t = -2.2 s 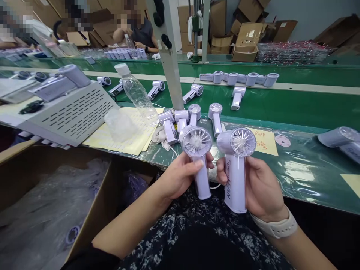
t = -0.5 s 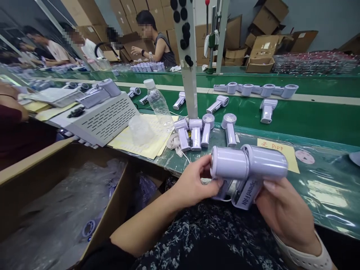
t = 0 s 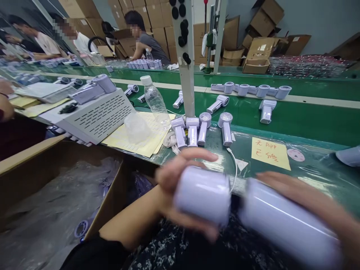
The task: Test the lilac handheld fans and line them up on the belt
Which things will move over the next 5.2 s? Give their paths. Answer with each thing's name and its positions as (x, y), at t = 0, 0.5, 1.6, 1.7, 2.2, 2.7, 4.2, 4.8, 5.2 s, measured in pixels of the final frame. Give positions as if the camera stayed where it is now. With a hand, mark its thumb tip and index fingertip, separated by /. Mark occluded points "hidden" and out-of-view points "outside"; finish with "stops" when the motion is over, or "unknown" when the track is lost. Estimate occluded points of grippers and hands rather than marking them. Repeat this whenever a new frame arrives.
lilac handheld fan: (202, 197) (195, 170) hidden hidden hidden hidden hidden hidden hidden
lilac handheld fan: (267, 110) (267, 110) (280, 107) (262, 104) (247, 115) (210, 141) (189, 137) (217, 128) (252, 142)
lilac handheld fan: (218, 103) (218, 103) (218, 103) (218, 103) (207, 128) (198, 146) (180, 150) (219, 163) (195, 146)
left hand: (208, 191)/(206, 167) (191, 151)/(192, 128) (220, 156)/(217, 144) (220, 157)/(217, 145) (174, 158)/(181, 155) (192, 140)/(209, 146) (148, 146)/(189, 154) (201, 169)/(203, 151) (209, 166)/(206, 144)

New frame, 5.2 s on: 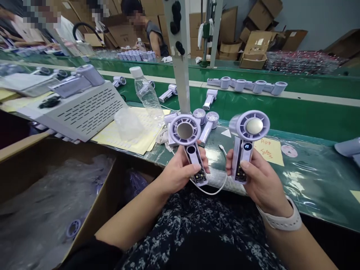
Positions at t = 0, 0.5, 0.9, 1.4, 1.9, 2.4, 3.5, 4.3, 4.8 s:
lilac handheld fan: (246, 143) (228, 151) (229, 156) (233, 159) (240, 160) (232, 165) (251, 167) (265, 199) (288, 190)
lilac handheld fan: (189, 146) (195, 149) (192, 150) (197, 152) (199, 152) (204, 159) (211, 159) (215, 190) (204, 178)
left hand: (202, 167)/(200, 144) (207, 169)/(203, 154) (203, 163)/(201, 149) (206, 165)/(204, 156) (207, 167)/(204, 154) (199, 152)/(200, 152) (209, 163)/(212, 151) (212, 182)/(216, 167) unknown
right hand: (239, 160)/(232, 155) (225, 165)/(220, 159) (230, 165)/(222, 164) (230, 167)/(223, 165) (235, 166)/(228, 166) (243, 159)/(225, 160) (256, 160)/(242, 161) (242, 197)/(246, 166) unknown

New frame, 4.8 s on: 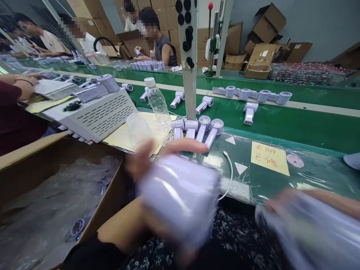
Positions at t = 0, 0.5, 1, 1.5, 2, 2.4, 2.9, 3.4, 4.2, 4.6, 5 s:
lilac handheld fan: (290, 185) (314, 176) (313, 150) outside outside hidden hidden hidden hidden hidden hidden
lilac handheld fan: (213, 172) (198, 146) (294, 148) outside outside hidden hidden hidden hidden hidden hidden
lilac handheld fan: (214, 132) (214, 132) (214, 132) (191, 124) (189, 156) (189, 143) (175, 139) (176, 142) (172, 150) (193, 146) (197, 147)
lilac handheld fan: (250, 112) (250, 112) (250, 112) (250, 112) (249, 118) (202, 139) (194, 133) (193, 132) (192, 137) (235, 150) (245, 151)

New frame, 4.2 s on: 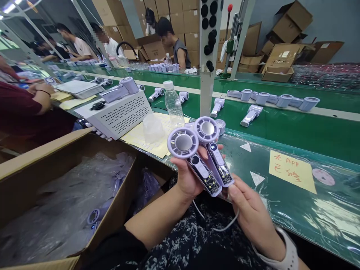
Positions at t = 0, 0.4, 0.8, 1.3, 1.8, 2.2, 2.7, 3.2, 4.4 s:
lilac handheld fan: (192, 158) (211, 154) (215, 155) (222, 160) (220, 159) (218, 160) (218, 158) (222, 162) (229, 166)
lilac handheld fan: (213, 147) (259, 163) (274, 166) (259, 169) (263, 173) (258, 176) (260, 175) (268, 174) (270, 174)
left hand: (171, 156)/(206, 158) (214, 163)/(215, 152) (229, 176)/(227, 156) (232, 178)/(228, 162) (229, 173)/(226, 159) (228, 175)/(224, 161) (226, 172)/(224, 159) (234, 176)/(224, 162) (231, 177)/(233, 166)
right hand: (229, 183)/(225, 199) (236, 180)/(236, 163) (263, 180)/(252, 172) (250, 181)/(241, 173) (255, 182)/(246, 176) (251, 184)/(242, 176) (255, 182)/(244, 177) (270, 174)/(253, 176) (275, 174)/(263, 166)

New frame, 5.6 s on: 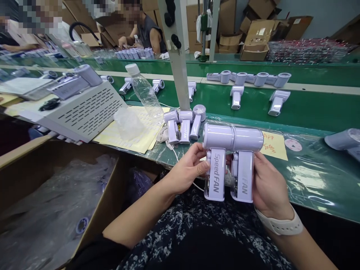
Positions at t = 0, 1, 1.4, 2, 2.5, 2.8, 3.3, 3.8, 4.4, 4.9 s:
lilac handheld fan: (217, 156) (175, 129) (190, 148) (236, 162) (333, 137) (339, 144) (339, 144) hidden hidden hidden
lilac handheld fan: (245, 157) hidden hidden (248, 143) outside outside outside hidden hidden hidden
lilac handheld fan: (278, 101) (278, 101) (278, 101) (278, 101) (278, 101) (317, 81) (244, 89) (195, 137) (192, 128) (192, 130)
lilac handheld fan: (237, 96) (237, 96) (237, 96) (237, 96) (237, 96) (237, 96) (231, 97) (174, 139) (145, 137) (134, 136)
left hand: (213, 162)/(212, 149) (149, 130)/(156, 112) (205, 161)/(181, 114) (221, 181)/(219, 149) (180, 152)/(182, 156) (174, 161)/(174, 165) (192, 159)/(198, 164) (171, 139)/(189, 141) (141, 135)/(182, 141) (144, 137)/(180, 143)

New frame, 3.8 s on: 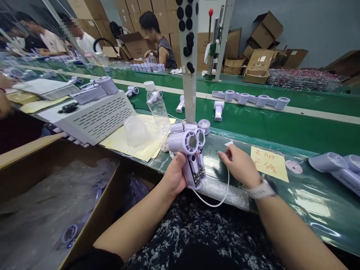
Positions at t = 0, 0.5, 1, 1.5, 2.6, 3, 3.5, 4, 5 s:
lilac handheld fan: (199, 150) (191, 143) (187, 144) (184, 145) (197, 134) (231, 152) (234, 162) (228, 161) (181, 150)
lilac handheld fan: (187, 155) (171, 152) (171, 152) (165, 154) (188, 167) (187, 151) (195, 162) (191, 159) (156, 159)
left hand: (178, 152)/(194, 154) (155, 148)/(188, 154) (157, 149)/(187, 157) (149, 148)/(182, 157) (191, 182)/(197, 157) (189, 156)/(196, 159) (204, 181)/(205, 162) (200, 177)/(202, 158) (141, 151)/(172, 161)
right hand: (217, 154)/(220, 165) (198, 188)/(202, 199) (196, 185)/(198, 201) (195, 191)/(194, 203) (214, 163)/(209, 148) (216, 174)/(220, 159) (228, 176)/(223, 168) (224, 172)/(220, 165) (196, 186)/(197, 196)

